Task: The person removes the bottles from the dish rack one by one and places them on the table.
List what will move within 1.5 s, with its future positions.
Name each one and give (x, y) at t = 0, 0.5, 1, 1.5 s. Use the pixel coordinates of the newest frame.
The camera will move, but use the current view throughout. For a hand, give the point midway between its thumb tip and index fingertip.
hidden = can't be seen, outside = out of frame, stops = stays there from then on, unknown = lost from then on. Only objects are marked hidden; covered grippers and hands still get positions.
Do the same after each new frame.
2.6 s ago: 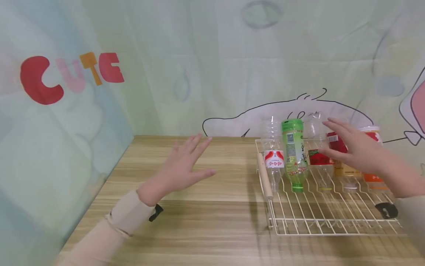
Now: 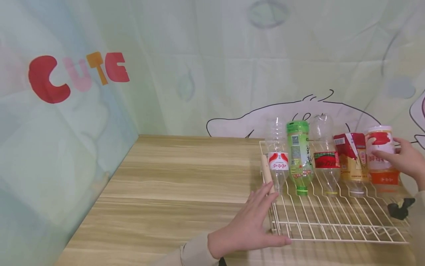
white and orange labeled bottle: (382, 159) (392, 143) (378, 120) (341, 125)
right hand: (371, 145) (385, 126) (364, 104) (321, 108)

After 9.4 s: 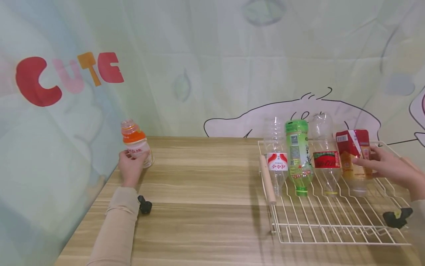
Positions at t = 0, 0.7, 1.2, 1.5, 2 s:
red and gold labeled bottle: (355, 160) (364, 149) (365, 140) (357, 134) (331, 132)
left hand: (132, 150) (124, 143) (119, 129) (131, 120) (160, 117)
right hand: (346, 154) (360, 145) (362, 135) (353, 128) (325, 126)

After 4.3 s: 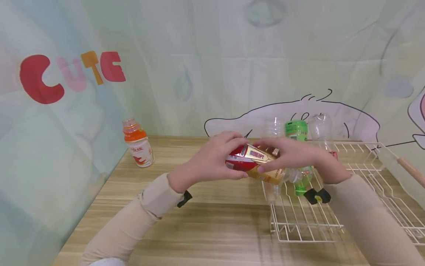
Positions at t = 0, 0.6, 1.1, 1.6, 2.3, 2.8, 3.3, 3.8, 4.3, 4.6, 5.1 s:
red and gold labeled bottle: (259, 163) (258, 167) (258, 169) (254, 166) (230, 141) (211, 130) (192, 128) (185, 131) (179, 134) (177, 135) (174, 136)
left hand: (240, 159) (240, 164) (240, 167) (235, 163) (214, 144) (197, 133) (182, 130) (175, 133) (171, 137) (169, 139) (167, 141)
right hand: (246, 157) (243, 163) (242, 166) (250, 151) (292, 123) (318, 119) (327, 131) (330, 139) (327, 143) (325, 145) (322, 147)

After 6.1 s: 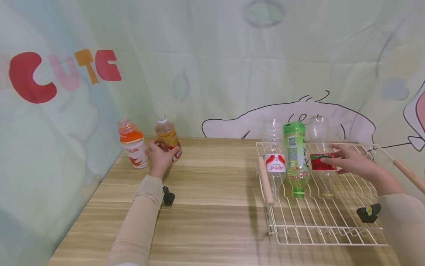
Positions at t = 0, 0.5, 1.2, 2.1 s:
clear bottle with red label and yellow neck ring: (322, 159) (322, 159) (328, 154) (337, 141)
left hand: (162, 144) (161, 144) (159, 141) (159, 127)
right hand: (315, 152) (314, 152) (321, 148) (331, 133)

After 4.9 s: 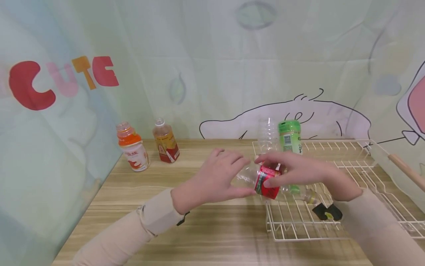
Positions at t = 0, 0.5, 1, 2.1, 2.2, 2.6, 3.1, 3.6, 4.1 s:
clear bottle with red label and yellow neck ring: (265, 181) (264, 183) (263, 182) (235, 146) (231, 143) (215, 129) (200, 126) (197, 128) (192, 132)
left hand: (244, 176) (244, 180) (243, 179) (219, 150) (217, 147) (203, 134) (192, 130) (189, 130) (186, 133)
right hand: (251, 173) (251, 175) (250, 173) (287, 120) (289, 121) (293, 130) (293, 134) (289, 136) (293, 139)

